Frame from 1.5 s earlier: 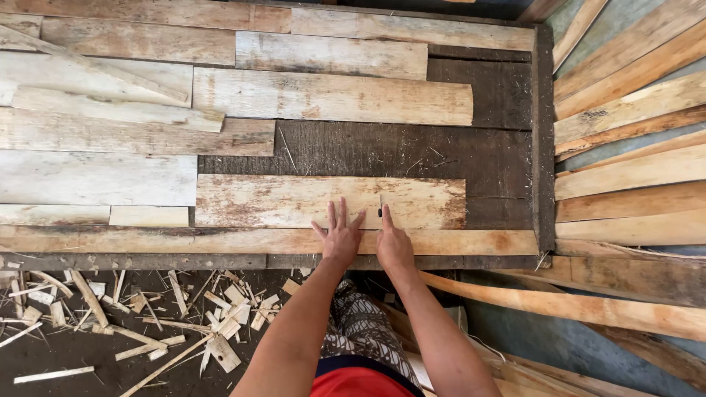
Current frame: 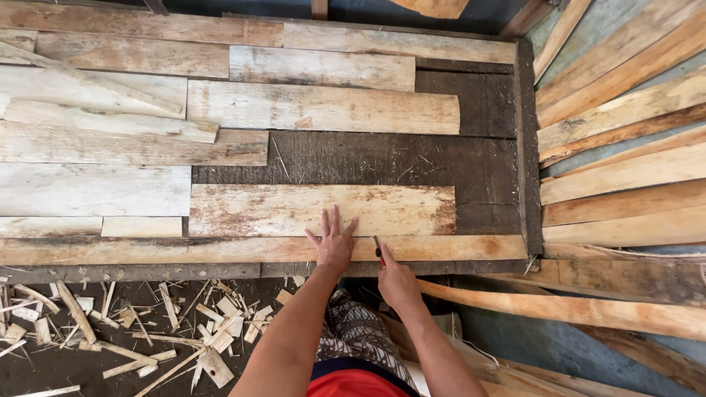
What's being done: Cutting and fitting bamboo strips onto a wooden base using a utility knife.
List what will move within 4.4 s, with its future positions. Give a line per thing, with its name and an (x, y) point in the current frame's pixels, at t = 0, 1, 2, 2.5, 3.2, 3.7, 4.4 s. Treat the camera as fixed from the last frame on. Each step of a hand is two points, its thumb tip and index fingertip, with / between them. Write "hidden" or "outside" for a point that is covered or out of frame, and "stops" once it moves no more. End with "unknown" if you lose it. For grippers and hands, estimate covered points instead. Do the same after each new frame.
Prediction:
red utility knife: (378, 251) (374, 199) (374, 235) (375, 250) (376, 251) (377, 207) (374, 200)
right hand: (382, 269)/(385, 242) (377, 218)/(386, 192) (376, 256)/(384, 228) (377, 270)/(383, 241) (381, 272)/(384, 245) (379, 223)/(386, 197) (376, 220)/(384, 192)

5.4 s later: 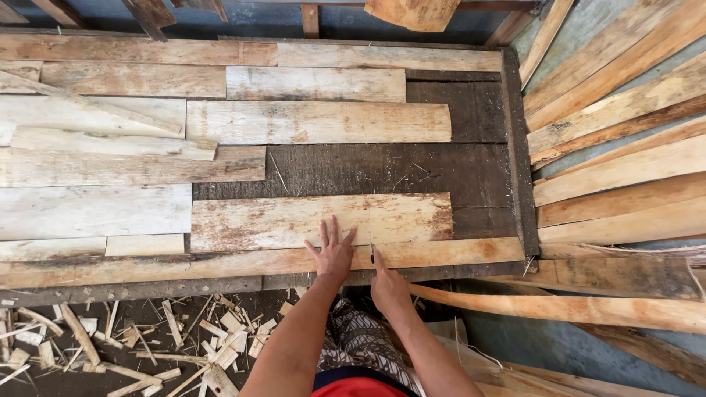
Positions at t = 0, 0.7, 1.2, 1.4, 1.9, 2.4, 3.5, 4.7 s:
red utility knife: (373, 257) (375, 218) (370, 208) (370, 221) (372, 255) (371, 255) (389, 253) (480, 208)
right hand: (375, 279)/(380, 249) (377, 234)/(382, 208) (373, 225)/(378, 199) (374, 239)/(379, 215) (376, 275)/(378, 246) (376, 274)/(379, 246) (382, 267)/(393, 245) (462, 215)/(469, 216)

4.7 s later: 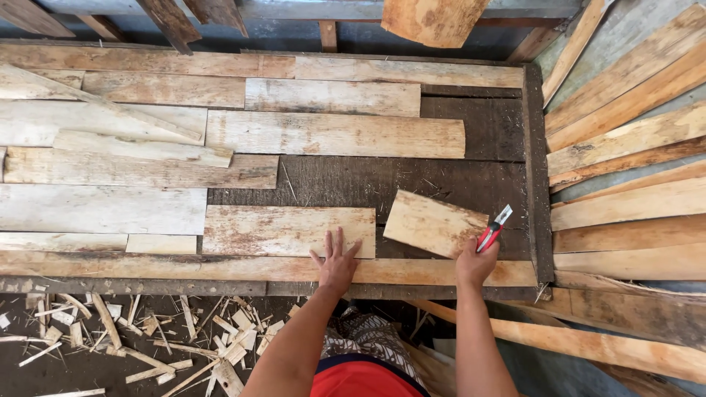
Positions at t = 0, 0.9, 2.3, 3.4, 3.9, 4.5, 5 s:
red utility knife: (492, 232) (357, 239) (229, 195) (213, 151) (234, 149) (203, 213) (192, 208)
short mottled bamboo piece: (435, 225) (413, 188) stops
narrow pale bamboo strip: (142, 149) (142, 149) (142, 149) (142, 149) (165, 132) (160, 156) (134, 211)
left hand: (357, 260)/(361, 241) (318, 265)/(315, 245) (161, 223)/(158, 206) (167, 226)/(164, 201) (166, 225)/(164, 200) (150, 187)/(161, 186) (103, 196)/(109, 200)
right hand: (473, 237)/(480, 239) (352, 255)/(360, 254) (222, 208)/(235, 210) (214, 160)/(215, 145) (230, 161)/(237, 154) (190, 228)/(193, 231) (181, 217)/(192, 217)

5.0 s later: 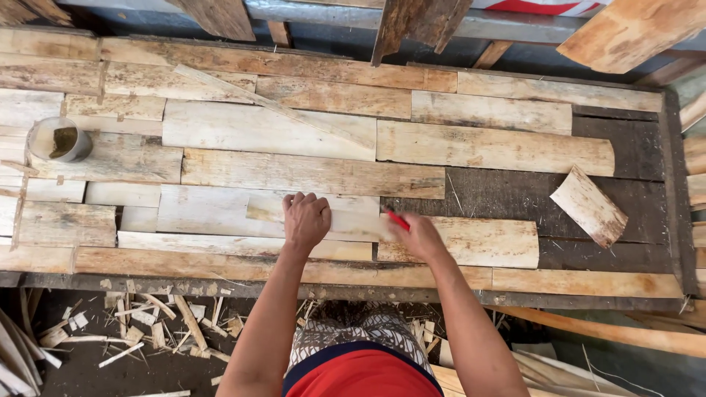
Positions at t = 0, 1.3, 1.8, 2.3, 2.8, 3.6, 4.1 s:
red utility knife: (397, 219) (406, 234) stops
narrow pale bamboo strip: (320, 218) (366, 227) (369, 226) (372, 227) stops
left hand: (324, 206)/(324, 210) (360, 239)/(357, 232) (362, 241)/(352, 222) (363, 241)/(355, 221) stops
right hand: (390, 228)/(392, 228) (394, 242)/(398, 242) stops

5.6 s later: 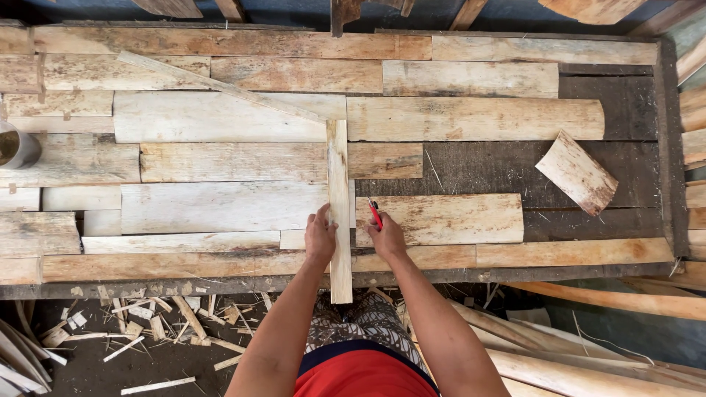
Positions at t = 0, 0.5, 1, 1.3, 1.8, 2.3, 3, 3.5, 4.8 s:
red utility knife: (375, 213) (376, 213) (374, 214) (374, 213) (375, 214) (376, 214) (375, 214) (375, 214) (360, 219)
left hand: (335, 226)/(326, 204) (334, 226)/(326, 204) (334, 225)/(325, 204) (334, 226)/(326, 204) (334, 226)/(326, 203) (334, 225)/(338, 203) stops

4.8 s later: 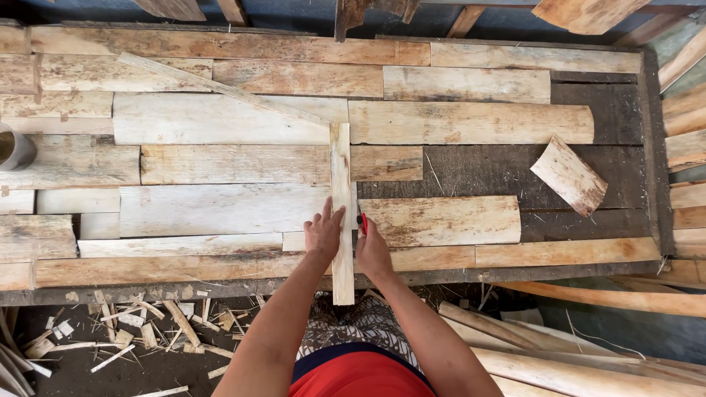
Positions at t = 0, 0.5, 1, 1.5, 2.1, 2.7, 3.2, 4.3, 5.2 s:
red utility knife: (362, 222) (376, 214) (371, 212) (371, 215) (360, 217) (356, 217) (354, 216) (352, 221) (353, 244)
right hand: (361, 236)/(367, 219) (371, 230)/(384, 209) (377, 229)/(380, 203) (378, 235)/(379, 208) (362, 237)/(370, 208) (358, 238)/(364, 210) (357, 239)/(362, 209) (355, 242)/(361, 211) (352, 267)/(362, 238)

